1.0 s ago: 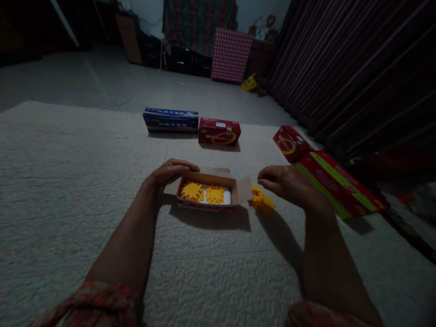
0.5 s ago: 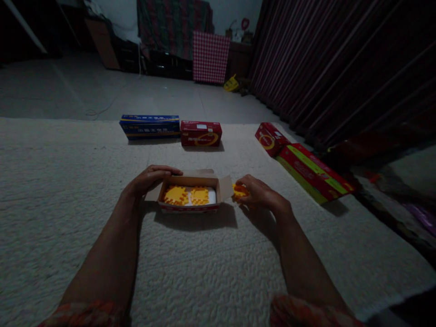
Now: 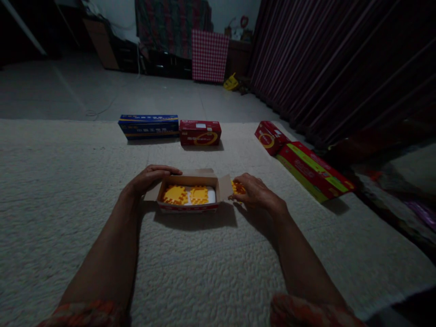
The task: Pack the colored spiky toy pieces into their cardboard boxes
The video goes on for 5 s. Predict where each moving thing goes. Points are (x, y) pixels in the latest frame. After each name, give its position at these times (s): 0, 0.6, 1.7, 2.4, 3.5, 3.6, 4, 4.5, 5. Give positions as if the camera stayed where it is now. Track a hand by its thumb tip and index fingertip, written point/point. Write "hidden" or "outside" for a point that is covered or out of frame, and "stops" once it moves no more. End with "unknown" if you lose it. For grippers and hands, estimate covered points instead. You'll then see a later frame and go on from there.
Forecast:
yellow flat spiky toy piece: (238, 188) (245, 197) (198, 193) (199, 194) (199, 194) (199, 194) (199, 194) (199, 194) hidden
yellow spiky toy ring: hidden hidden hidden hidden hidden hidden (237, 181) (203, 181) (202, 189)
right hand: (234, 197)/(232, 186) (252, 206)/(251, 197) (206, 189)/(184, 192) (238, 167)/(229, 163) (231, 192)/(221, 187) unknown

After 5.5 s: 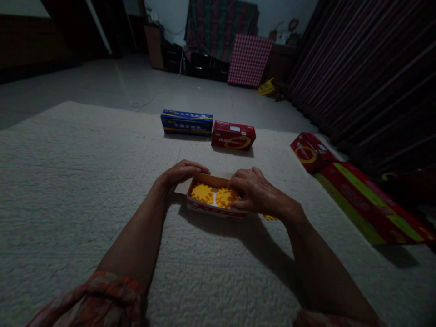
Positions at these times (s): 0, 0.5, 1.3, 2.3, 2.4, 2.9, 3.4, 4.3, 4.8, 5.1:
right hand: (232, 202)/(232, 196) (235, 204)/(238, 205) (277, 191)/(273, 190) (258, 207)/(254, 199) (257, 208)/(253, 200) (255, 208)/(254, 204) (258, 203)/(256, 197) (203, 196)/(202, 186) (204, 195)/(202, 189) (230, 182)/(229, 185)

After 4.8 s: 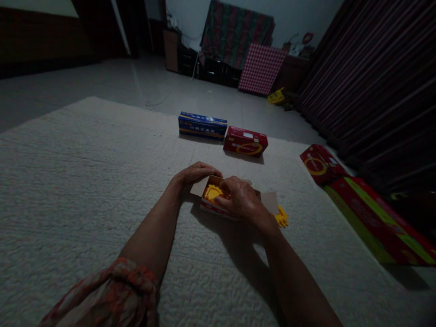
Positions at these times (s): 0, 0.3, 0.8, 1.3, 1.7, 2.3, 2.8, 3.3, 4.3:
yellow spiky toy ring: hidden hidden (279, 215) (280, 213) (254, 194) (240, 199) stops
yellow spiky toy ring: hidden hidden hidden hidden hidden hidden (281, 215) (270, 209) (247, 196)
right hand: (218, 197)/(216, 190) (246, 186)/(244, 189) (283, 215)/(284, 208) (278, 216)/(281, 211) (260, 205)/(256, 193) (246, 207)/(241, 197) (288, 199)/(284, 193) unknown

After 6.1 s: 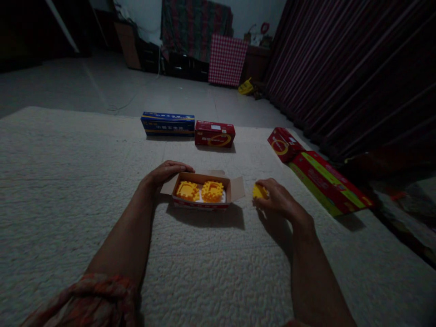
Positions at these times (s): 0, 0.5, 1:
yellow solid spiky toy tile: (259, 193) (200, 184) (186, 186)
right hand: (261, 197)/(257, 185) (197, 192)/(191, 179) (188, 190)/(180, 179)

